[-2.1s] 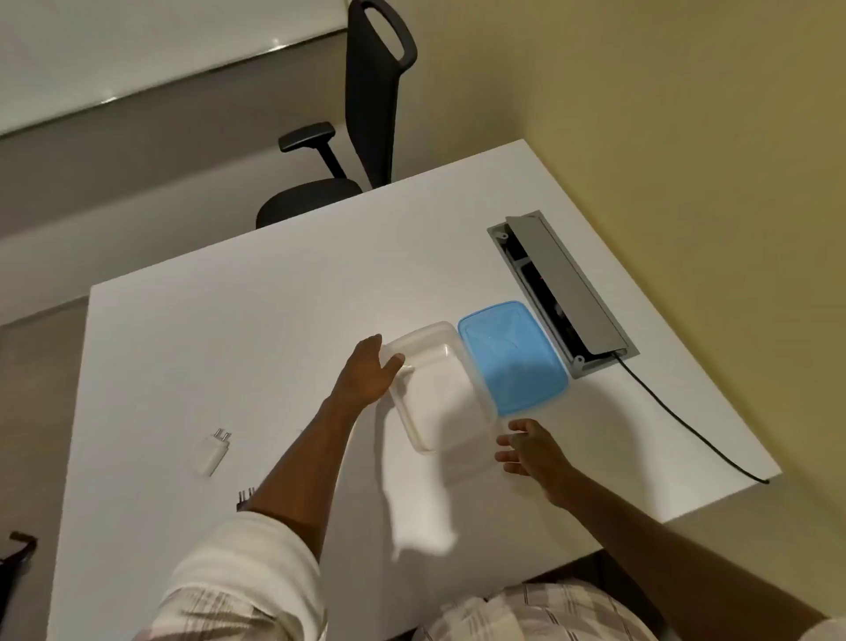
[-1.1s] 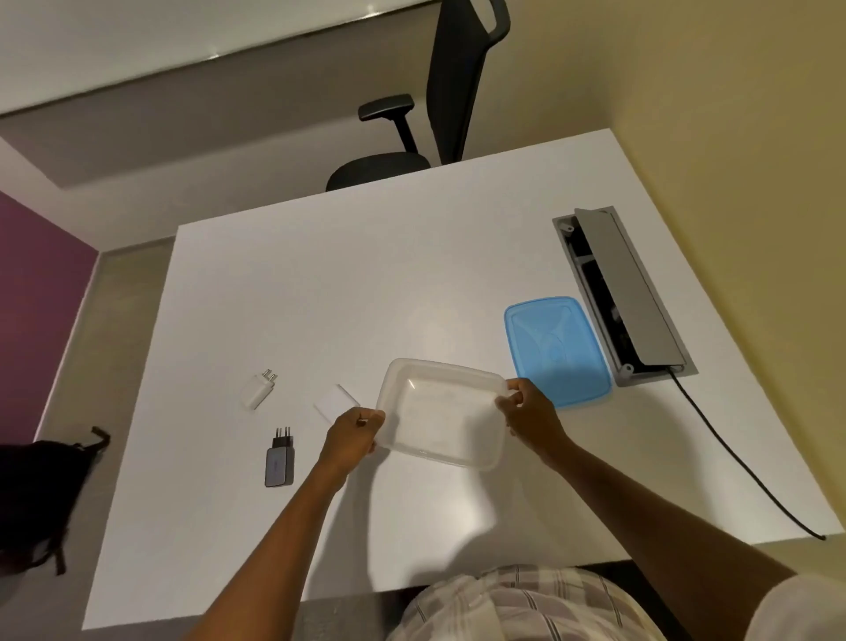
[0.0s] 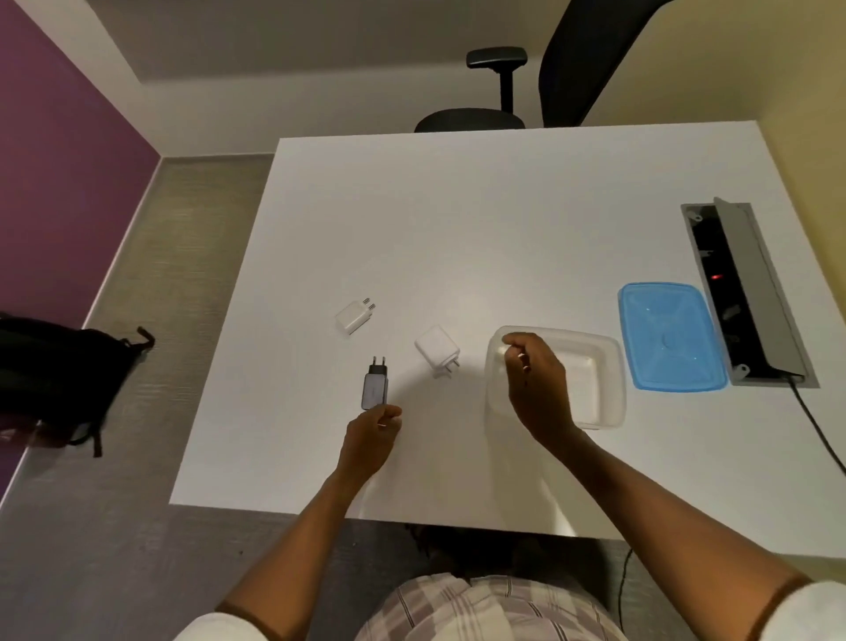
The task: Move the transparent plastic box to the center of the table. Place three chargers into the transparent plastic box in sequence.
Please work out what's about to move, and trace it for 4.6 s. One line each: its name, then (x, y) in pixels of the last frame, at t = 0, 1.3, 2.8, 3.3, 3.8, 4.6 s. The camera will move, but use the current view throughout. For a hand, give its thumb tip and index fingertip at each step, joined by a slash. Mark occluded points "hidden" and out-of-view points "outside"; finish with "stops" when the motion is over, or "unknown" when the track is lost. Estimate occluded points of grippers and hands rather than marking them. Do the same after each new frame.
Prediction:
dark grey charger: (374, 387) (393, 387) (505, 376) (497, 375) stops
left hand: (393, 420)/(396, 416) (387, 412)/(368, 382) stops
right hand: (510, 354)/(497, 348) (382, 414)/(393, 374) (498, 395)/(510, 366) (506, 355)/(508, 336) (434, 359)/(444, 336) (403, 365)/(415, 338)

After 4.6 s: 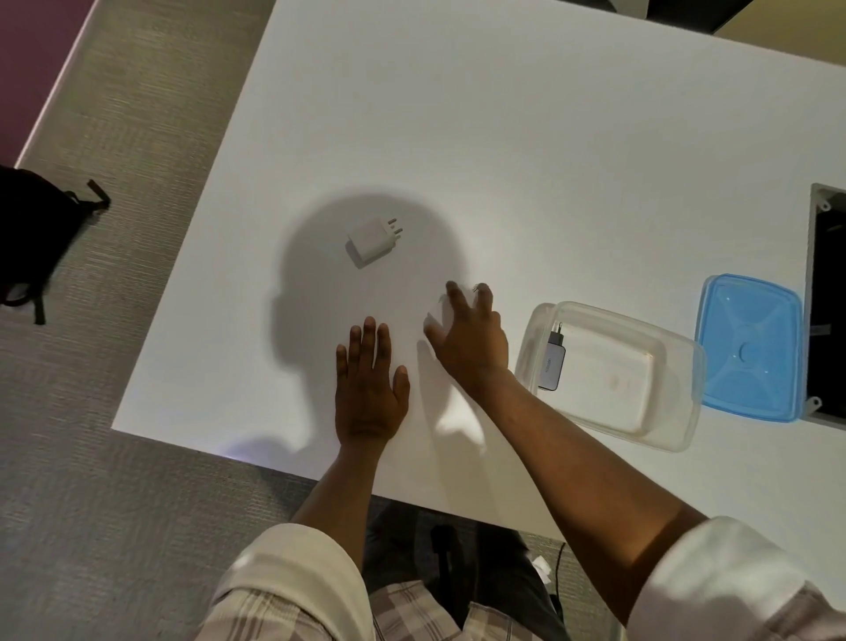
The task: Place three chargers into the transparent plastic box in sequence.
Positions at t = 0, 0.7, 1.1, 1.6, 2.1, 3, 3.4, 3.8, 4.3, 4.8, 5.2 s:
large square white charger: (456, 308) (452, 319) (570, 334) (587, 364) (576, 368) stops
small white charger: (373, 241) (373, 241) (373, 241) (373, 241) (373, 241) (373, 241) (373, 241) (373, 241) (366, 235) (370, 254) (394, 295)
left hand: (399, 367)/(378, 328) (399, 367)/(378, 328) (399, 366)/(379, 327) (399, 368)/(378, 328) (397, 368)/(378, 328) (393, 366)/(371, 325) (350, 352)/(321, 311) stops
right hand: (432, 321)/(452, 289) (443, 347)/(437, 308) (552, 357)/(583, 304) (573, 396)/(603, 343) (563, 398)/(579, 345) (601, 346)/(611, 327) (484, 313)/(485, 296) (395, 280)/(420, 258) (348, 238)/(378, 219) (365, 275)/(359, 242) (393, 314)/(384, 281)

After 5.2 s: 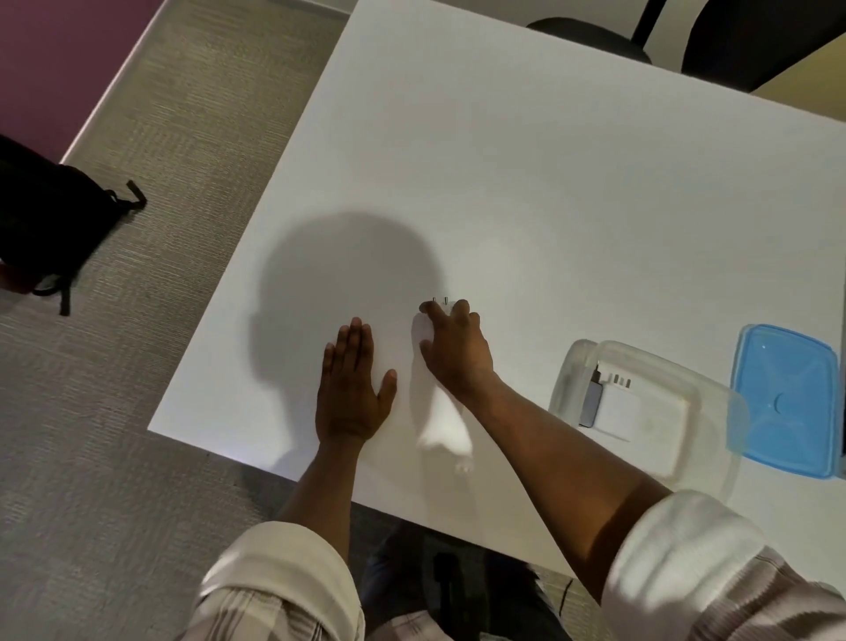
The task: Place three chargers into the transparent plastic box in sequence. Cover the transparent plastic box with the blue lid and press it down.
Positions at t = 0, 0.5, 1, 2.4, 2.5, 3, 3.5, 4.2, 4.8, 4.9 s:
blue plastic lid: (785, 400) (785, 400) (785, 400) (785, 400) (785, 400) (785, 400) (785, 400) (780, 407) (764, 411) (768, 405)
small white charger: (438, 321) (518, 361) (664, 398) (648, 420) stops
left hand: (389, 372)/(362, 330) (444, 391)/(421, 346) (515, 400)/(506, 356) (519, 401)/(511, 355) (519, 401)/(510, 356) (529, 381)/(523, 354) (691, 335)/(692, 338) (792, 375)/(764, 335) outside/(784, 338) outside/(792, 340)
right hand: (438, 340)/(431, 307) (499, 378)/(512, 333) (648, 412)/(697, 375) (658, 441)/(683, 398) (658, 440)/(681, 397) (710, 426)/(729, 390) outside (844, 505)/(840, 489) (839, 478)/(833, 468) (843, 473)/(842, 465)

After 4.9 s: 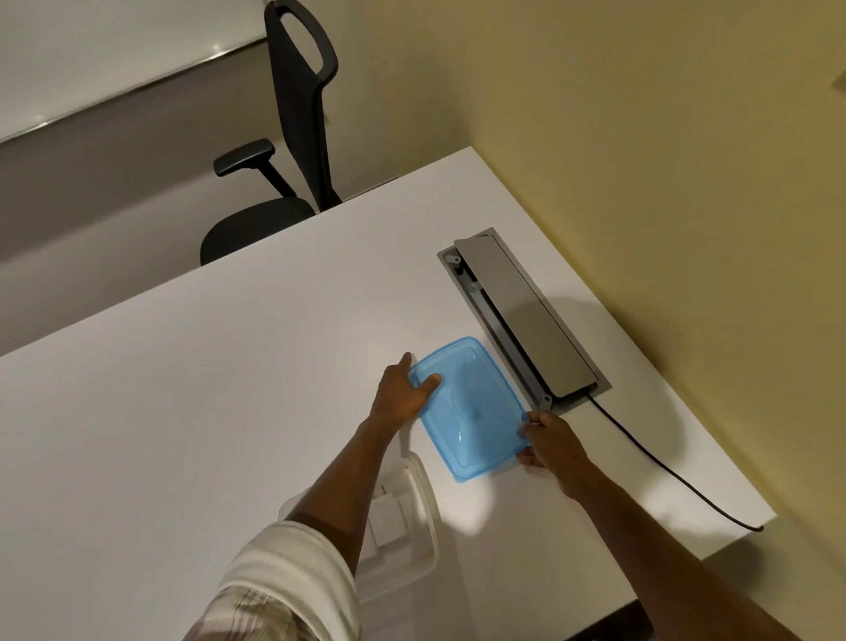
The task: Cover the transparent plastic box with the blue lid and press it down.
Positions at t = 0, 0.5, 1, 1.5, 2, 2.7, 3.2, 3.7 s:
blue plastic lid: (469, 407) (421, 383) (357, 480) (357, 540) (360, 528) stops
left hand: (442, 374)/(419, 369) (337, 360)/(346, 376) (286, 493)/(271, 446) (298, 558)/(262, 514) (304, 538)/(266, 503) (313, 538)/(289, 497) (331, 537)/(295, 494) (344, 536)/(298, 493)
right hand: (522, 429)/(519, 424) (483, 392)/(479, 401) (401, 513)/(408, 480) (395, 586)/(405, 526) (396, 574)/(404, 519) (399, 552)/(400, 518) (376, 520)/(378, 470) (370, 523)/(377, 470)

